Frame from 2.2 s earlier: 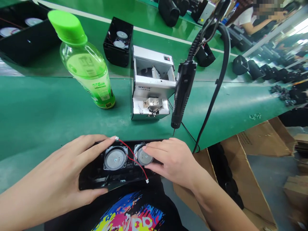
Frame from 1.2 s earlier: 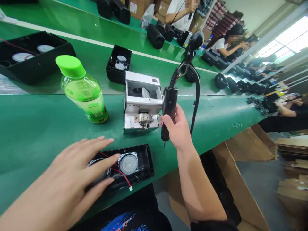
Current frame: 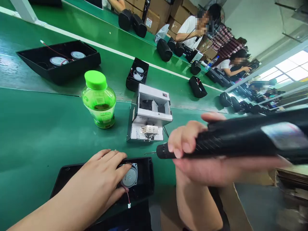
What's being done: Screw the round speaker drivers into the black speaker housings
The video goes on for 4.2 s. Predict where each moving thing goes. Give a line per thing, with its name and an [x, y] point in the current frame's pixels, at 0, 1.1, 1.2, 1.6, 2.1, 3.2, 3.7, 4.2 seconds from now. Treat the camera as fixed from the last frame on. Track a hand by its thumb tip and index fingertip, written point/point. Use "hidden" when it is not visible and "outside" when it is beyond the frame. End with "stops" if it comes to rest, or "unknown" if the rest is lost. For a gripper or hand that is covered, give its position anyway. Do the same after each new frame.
black electric screwdriver: [236, 138] [196, 163] [193, 162] [192, 168] [227, 141] [228, 160] hidden hidden
left hand: [120, 181]/[129, 170] [119, 182]/[128, 173] [119, 181]/[128, 173] [124, 181]/[128, 170] [122, 181]/[129, 168] [130, 173]/[141, 164] [136, 180]/[133, 189] [135, 192]/[146, 179]
right hand: outside/[203, 114] [212, 175]/[154, 150] [207, 180]/[149, 152] [197, 196]/[155, 152] [221, 142]/[178, 106] unknown

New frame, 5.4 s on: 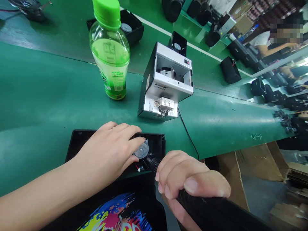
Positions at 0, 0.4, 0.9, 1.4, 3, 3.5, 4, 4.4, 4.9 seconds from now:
black electric screwdriver: [202, 207] hidden hidden hidden [184, 129] hidden hidden hidden hidden
left hand: [132, 150]/[141, 143] [128, 150]/[140, 143] [135, 171]/[140, 159] [124, 170]/[136, 163] [127, 163]/[135, 160] [115, 168]/[126, 147] [98, 158]/[95, 124] [104, 159]/[97, 123] [109, 162]/[97, 121]

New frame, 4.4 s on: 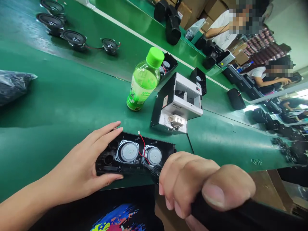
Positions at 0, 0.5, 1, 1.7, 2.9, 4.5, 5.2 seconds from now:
black electric screwdriver: [221, 210] [198, 194] [179, 214] [290, 180] [223, 125] [260, 134] [291, 119]
left hand: [119, 163]/[122, 129] [122, 168]/[123, 129] [122, 170]/[122, 132] [110, 160]/[121, 147] [119, 160]/[133, 148] [120, 158]/[131, 148] [120, 157]/[130, 147]

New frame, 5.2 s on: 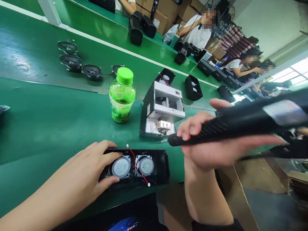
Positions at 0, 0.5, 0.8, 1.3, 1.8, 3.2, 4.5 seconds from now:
black electric screwdriver: [238, 122] [172, 194] [161, 196] [156, 205] outside [188, 144] hidden
black speaker housing: [130, 167] [132, 166] [133, 166] [132, 169] [133, 167] [147, 168] [147, 167]
left hand: [113, 172]/[123, 160] [114, 173]/[126, 162] [113, 174]/[123, 164] [115, 174]/[123, 166] [114, 174]/[123, 162] [130, 186]/[130, 139] [128, 182]/[130, 141]
right hand: outside/[213, 104] [196, 185]/[155, 181] [178, 184]/[144, 179] [158, 186]/[131, 186] [161, 208]/[133, 202] [225, 154]/[163, 135] unknown

